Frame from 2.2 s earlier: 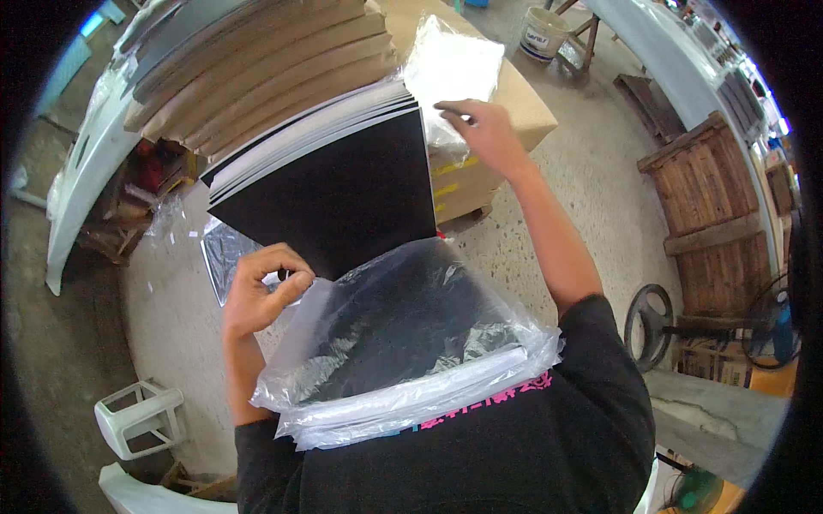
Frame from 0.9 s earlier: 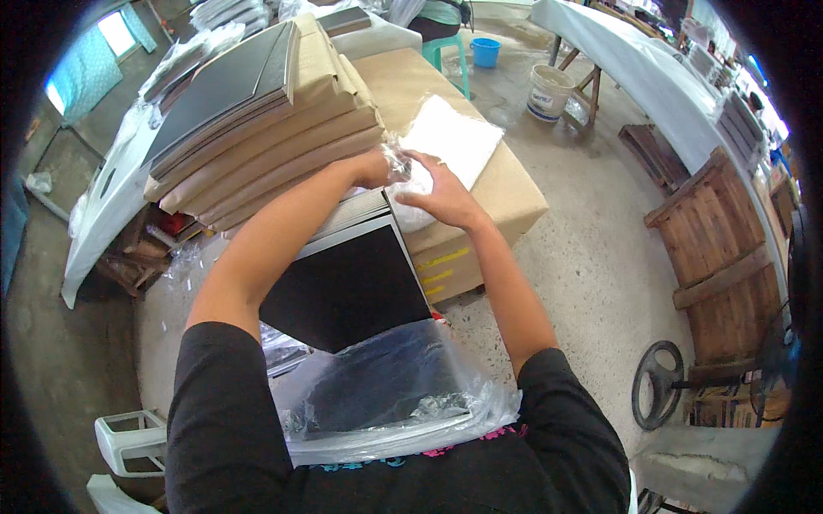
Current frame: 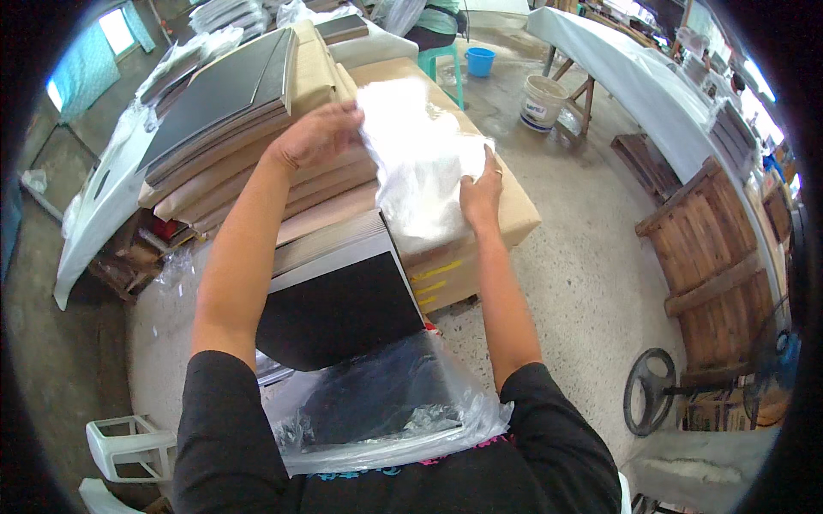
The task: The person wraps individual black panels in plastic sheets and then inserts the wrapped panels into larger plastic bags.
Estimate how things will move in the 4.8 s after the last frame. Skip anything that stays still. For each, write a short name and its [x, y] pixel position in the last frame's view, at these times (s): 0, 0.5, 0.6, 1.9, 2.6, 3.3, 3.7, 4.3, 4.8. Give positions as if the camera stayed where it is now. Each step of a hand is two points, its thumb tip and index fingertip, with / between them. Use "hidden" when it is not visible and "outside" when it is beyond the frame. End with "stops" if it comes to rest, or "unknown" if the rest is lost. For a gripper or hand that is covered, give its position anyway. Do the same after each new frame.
bunch of clear plastic bags: [418, 164] [350, 116] [331, 122] [285, 344] [308, 300] [283, 299] [255, 325] [340, 262] [389, 343]
left hand: [366, 113]/[385, 113] outside [119, 17]/[135, 3] [198, 345]/[215, 320] [221, 327]/[159, 304] [321, 347]/[303, 335] [348, 331]/[330, 317] [372, 359]/[340, 327] [352, 401]/[358, 385]
right hand: [451, 178]/[486, 145] [402, 171]/[436, 138] [432, 150]/[462, 118] [333, 264]/[322, 249] [398, 158]/[385, 150] [357, 235]/[347, 227] [296, 316]/[306, 270] [460, 204]/[436, 184] [522, 338]/[512, 316]

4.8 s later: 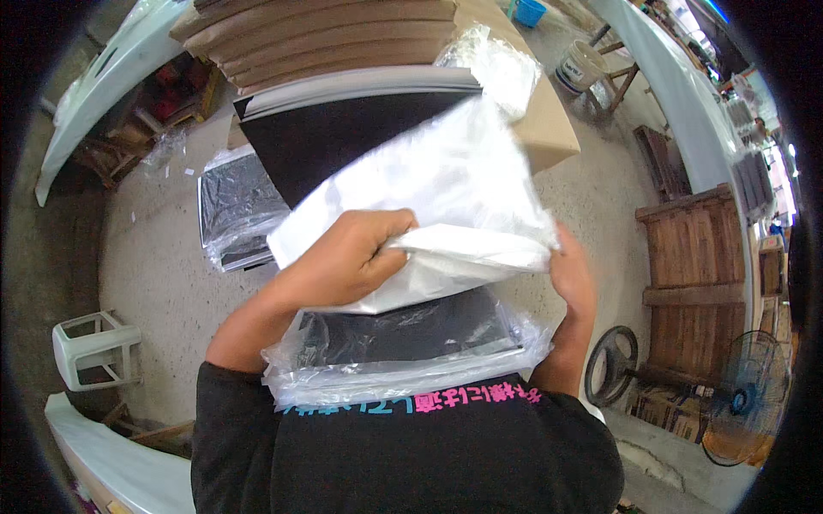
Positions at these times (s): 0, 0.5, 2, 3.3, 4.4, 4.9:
bunch of clear plastic bags: [431, 212] [424, 203] [364, 203] [394, 199] [442, 204] [395, 199]
left hand: [401, 255]/[408, 240] [449, 185]/[431, 114] [344, 317]/[356, 297] [407, 234]/[388, 125] [375, 162]/[366, 154] [371, 164]/[370, 173]
right hand: [554, 246]/[548, 222] [448, 197]/[445, 169] [410, 142]/[408, 142] [405, 187]/[421, 183] [500, 164]/[499, 148] [415, 165]/[414, 154]

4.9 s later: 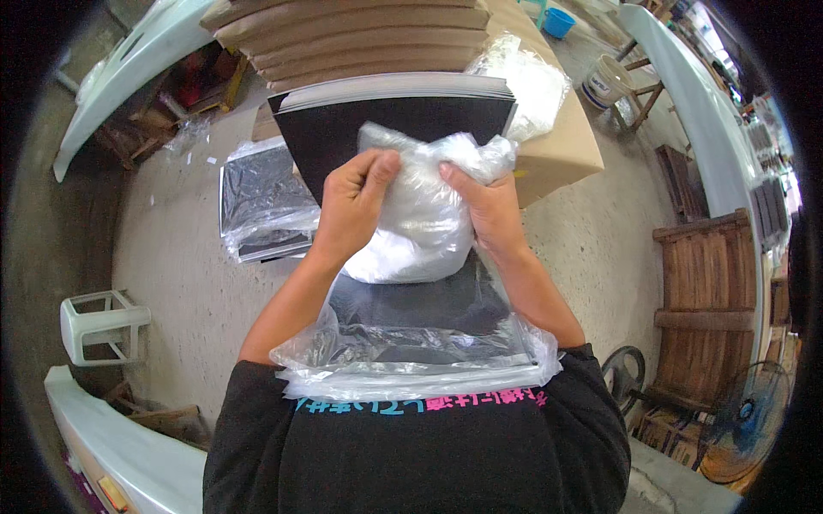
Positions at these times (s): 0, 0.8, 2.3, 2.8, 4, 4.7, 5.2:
bunch of clear plastic bags: [422, 206] [401, 228] [473, 277] [533, 243] [548, 202] [418, 208] [442, 193]
black and white panel: [386, 141] [386, 141] [396, 199] [401, 223] [398, 326] stops
clear plastic bag: hidden hidden [387, 211] [393, 237] [407, 333] stops
left hand: [400, 169]/[398, 177] [375, 155]/[377, 169] [265, 211]/[302, 195] [298, 233]/[303, 212] [457, 232]/[448, 207] [365, 147]/[364, 149] [407, 225]/[402, 189]
right hand: [444, 173]/[443, 161] [446, 173]/[455, 186] [513, 239]/[501, 214] [533, 212]/[527, 197] [449, 149]/[429, 140] [435, 153]/[424, 150] [452, 149]/[453, 138]

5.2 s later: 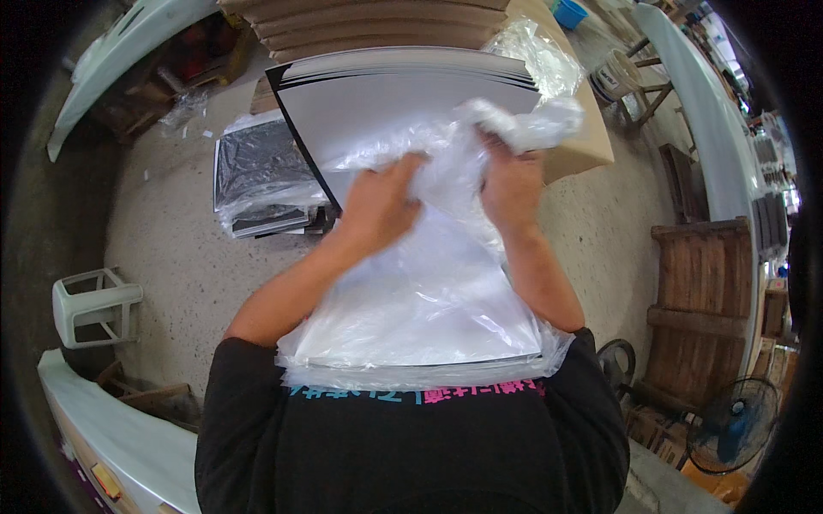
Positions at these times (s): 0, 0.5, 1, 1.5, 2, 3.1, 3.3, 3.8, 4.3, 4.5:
bunch of clear plastic bags: [457, 173] [449, 178] [438, 176] [436, 174] [499, 206] [561, 255] [591, 227] [499, 244] [548, 162] [476, 152]
black and white panel: [399, 128] [399, 128] [399, 128] [399, 128] [399, 128] [405, 217] [410, 224] [412, 292] [423, 296] [423, 296]
clear plastic bag: hidden hidden hidden hidden [435, 244] [414, 233] [430, 231] [412, 299] [423, 301] [423, 301]
left hand: [416, 204]/[413, 166] [398, 132]/[409, 145] [401, 139]/[398, 138] [388, 136]/[393, 141] [431, 238]/[421, 234] [312, 234]/[314, 230] [314, 235]/[321, 228] [335, 218]/[340, 219] [429, 195]/[429, 147] [456, 213]/[441, 160]
right hand: [473, 128]/[474, 117] [461, 143]/[455, 133] [462, 141]/[460, 132] [474, 136]/[465, 129] [496, 181]/[489, 168] [556, 207]/[555, 183] [564, 210]/[554, 196] [479, 235]/[478, 230] [572, 121]/[512, 83] [493, 108]/[449, 83]

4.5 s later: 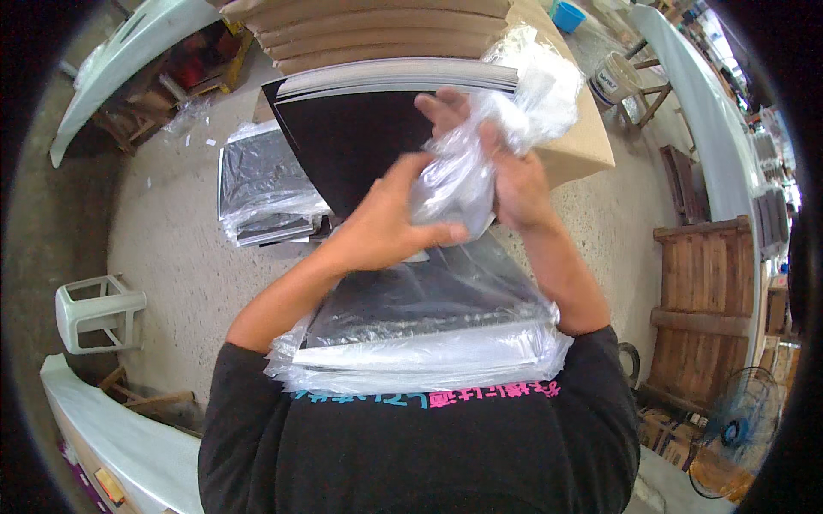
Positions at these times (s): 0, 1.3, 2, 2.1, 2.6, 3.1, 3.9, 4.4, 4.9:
bunch of clear plastic bags: [476, 161] [470, 178] [475, 179] [475, 179] [489, 219] [516, 221] [527, 217] [550, 235] [488, 198]
black and white panel: [373, 144] [373, 144] [373, 144] [373, 144] [373, 144] [373, 144] [412, 185] [403, 265] [417, 275]
clear plastic bag: hidden hidden hidden hidden [402, 209] [410, 250] [412, 178] [403, 268] [415, 279]
left hand: [458, 222]/[442, 169] [424, 173]/[413, 173] [418, 165]/[418, 172] [410, 155]/[410, 164] [361, 180]/[371, 190] [353, 220]/[359, 199] [310, 167]/[317, 155] [344, 235]/[344, 244] [344, 230]/[340, 242]
right hand: [492, 117]/[447, 92] [467, 164]/[465, 150] [475, 165]/[472, 148] [472, 169]/[461, 154] [516, 234]/[505, 213] [571, 195]/[554, 181] [551, 172]/[541, 155] [618, 254]/[629, 259] [463, 259]/[465, 237]

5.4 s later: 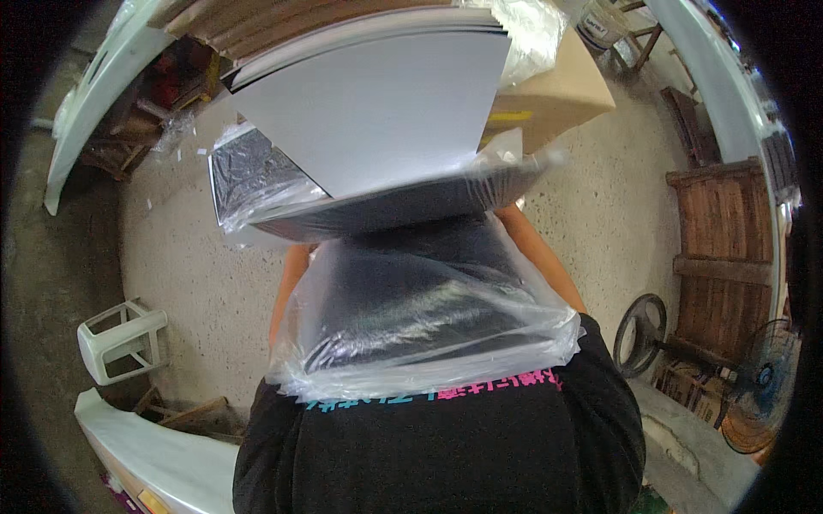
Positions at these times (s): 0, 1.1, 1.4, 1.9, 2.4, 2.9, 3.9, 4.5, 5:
bunch of clear plastic bags: [504, 152] [457, 169] [456, 169] [477, 178] [511, 178] [539, 132] [515, 188] [499, 175] [442, 135]
black and white panel: [405, 206] [423, 299] [423, 299] [423, 299] [423, 299] [423, 299] [423, 299] hidden hidden
black and white panel: [379, 116] [379, 116] [379, 116] [379, 116] [379, 116] [363, 133] [424, 268] [426, 278] [420, 284]
clear plastic bag: [405, 208] [424, 303] [424, 303] [424, 303] [424, 303] [424, 303] hidden hidden hidden
clear plastic bag: hidden hidden hidden [407, 182] [405, 190] [371, 146] [424, 275] [427, 285] [420, 291]
left hand: [325, 225]/[323, 227] [425, 149]/[416, 147] [406, 137]/[411, 157] [394, 129]/[411, 165] [291, 170]/[319, 158] [257, 193]/[261, 144] [328, 223]/[333, 221] [333, 212]/[335, 213] [413, 179]/[403, 151]
right hand: [470, 188]/[467, 174] [455, 137]/[451, 120] [463, 139]/[459, 119] [471, 167]/[457, 159] [535, 163]/[508, 145] [532, 89]/[538, 74] [513, 172]/[512, 171] [493, 156]/[497, 151] [451, 99]/[418, 82]

